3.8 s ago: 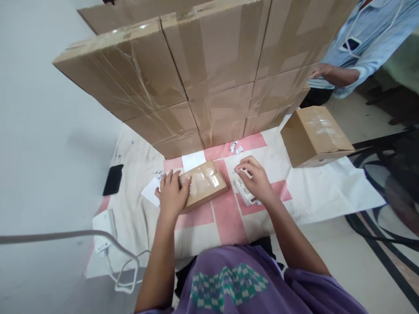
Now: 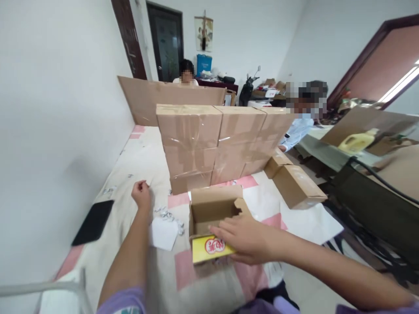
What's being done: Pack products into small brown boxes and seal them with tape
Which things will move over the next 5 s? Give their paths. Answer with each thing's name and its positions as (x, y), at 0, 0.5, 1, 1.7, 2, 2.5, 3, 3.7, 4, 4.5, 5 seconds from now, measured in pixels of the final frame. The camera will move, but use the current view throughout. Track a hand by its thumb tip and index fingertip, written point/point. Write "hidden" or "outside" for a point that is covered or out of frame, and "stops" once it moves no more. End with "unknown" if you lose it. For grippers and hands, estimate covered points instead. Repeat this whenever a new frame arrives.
long brown cardboard box: (216, 212) (225, 208) (219, 200) (224, 218) (225, 213) (237, 212) (229, 207) (227, 208) (225, 210) stops
yellow snack carton: (211, 249) (229, 243) (251, 226) (221, 214) (224, 214) (239, 208) (239, 208) (239, 206) (239, 206) hidden hidden
white tape dispenser: hidden (270, 224) (270, 224) (270, 224) (270, 224) hidden hidden hidden hidden hidden (257, 223)
left hand: (147, 176)/(148, 179) (203, 223)/(201, 217) (206, 242)/(193, 237) (214, 241)/(195, 233) (216, 235)/(197, 231) (219, 244)/(208, 221) (210, 216)/(206, 217) (229, 212)/(233, 205) (233, 206)/(233, 205) (239, 224)/(233, 202) (233, 217)/(229, 202)
right hand: (230, 252)/(209, 232) (238, 262)/(229, 246) (273, 233)/(255, 209) (238, 216)/(233, 202) (245, 217)/(243, 212) (268, 207)/(250, 192) (247, 218)/(241, 196) (252, 210)/(244, 202) (251, 213)/(244, 211) (253, 204)/(255, 194) (260, 214)/(259, 215)

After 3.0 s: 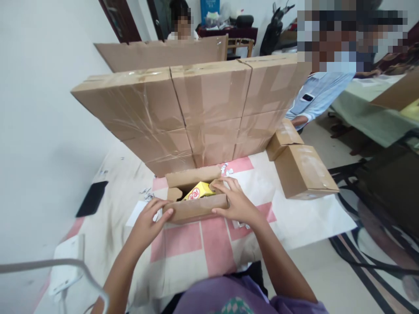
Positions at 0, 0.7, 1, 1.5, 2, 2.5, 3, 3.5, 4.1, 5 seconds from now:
long brown cardboard box: (195, 198) (192, 199) (191, 201) (194, 203) (196, 202) (191, 212) stops
yellow snack carton: (198, 192) (206, 198) (206, 198) hidden hidden hidden hidden hidden hidden hidden
white tape dispenser: hidden hidden hidden hidden (235, 213) (242, 221) (240, 218) (238, 215) stops
left hand: (170, 207)/(171, 206) (197, 202)/(205, 195) (202, 197)/(205, 195) (207, 215)/(205, 191) (203, 207)/(199, 191) (246, 227)/(245, 207) (245, 225)/(241, 206) (241, 221)/(231, 197) (240, 222)/(232, 198) (261, 280)/(269, 265)
right hand: (213, 212)/(210, 187) (218, 205)/(213, 194) (220, 206)/(215, 202) (227, 195)/(234, 183) (239, 205)/(240, 204) (242, 206)/(242, 202) (240, 219)/(239, 206) (241, 224)/(245, 215) (242, 227)/(251, 226) (241, 226)/(249, 225)

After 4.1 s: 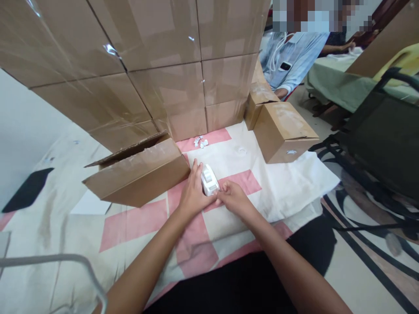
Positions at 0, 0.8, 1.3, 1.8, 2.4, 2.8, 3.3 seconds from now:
left hand: (215, 193)/(202, 163) (235, 248)/(242, 226) unknown
right hand: (215, 194)/(226, 192) (215, 194)/(224, 192) (217, 196)/(225, 193) (218, 196)/(225, 194) (216, 196)/(224, 193) (220, 198)/(224, 196) (221, 207)/(225, 205)

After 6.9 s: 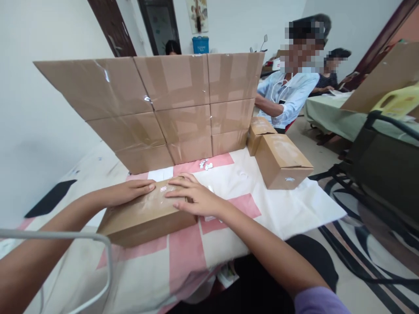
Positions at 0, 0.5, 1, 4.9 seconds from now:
long brown cardboard box: (149, 214) (135, 218) hidden (244, 150)
left hand: (155, 189)/(155, 191) (141, 174)/(148, 181) (159, 190)/(162, 193) unknown
right hand: (171, 208)/(164, 197) (158, 238)/(166, 187) unknown

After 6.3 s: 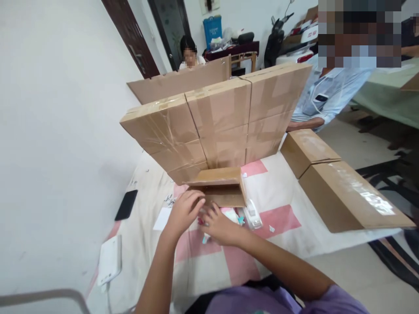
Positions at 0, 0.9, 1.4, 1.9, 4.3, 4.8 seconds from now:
small brown cardboard box: (218, 188) (219, 182) (213, 186) (213, 203) hidden (203, 209)
pastel pink and blue pouch: (226, 222) (236, 207) (234, 202) (205, 201) hidden hidden
left hand: (202, 201)/(204, 199) (222, 214)/(222, 201) (219, 204)/(223, 201) (207, 224)/(210, 228) unknown
right hand: (209, 233)/(202, 228) (237, 208)/(240, 192) (239, 206)/(243, 188) (213, 210)/(210, 196) (261, 198)/(257, 205) (259, 210)/(254, 214)

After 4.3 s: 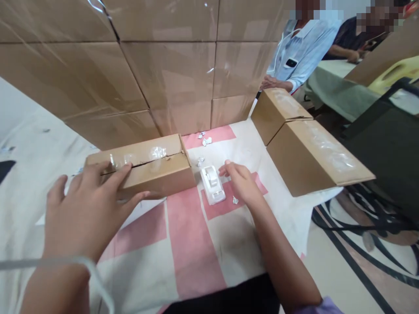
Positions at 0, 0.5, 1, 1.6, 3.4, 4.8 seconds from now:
white tape dispenser: (212, 183) (221, 190) (216, 187) (215, 186) (211, 191) hidden
small brown cardboard box: hidden (133, 179) (133, 179) (133, 179) (133, 179) (141, 176)
right hand: (226, 158)/(221, 170) (222, 176)/(216, 183) (217, 183)/(219, 192) (220, 196)/(227, 211) (225, 209)/(225, 214) (160, 161)/(159, 135)

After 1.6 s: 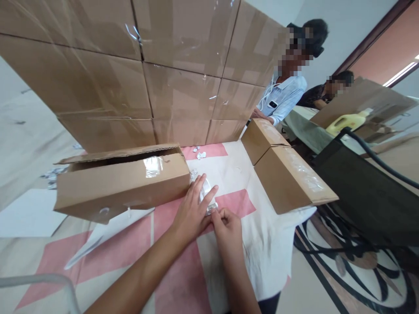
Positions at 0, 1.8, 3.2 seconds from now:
small brown cardboard box: (122, 183) (122, 183) (136, 179)
left hand: (214, 205)/(216, 187) (212, 217)/(217, 203) (147, 154)/(143, 159)
right hand: (213, 208)/(219, 225) (218, 221)/(217, 227) (160, 166)/(164, 141)

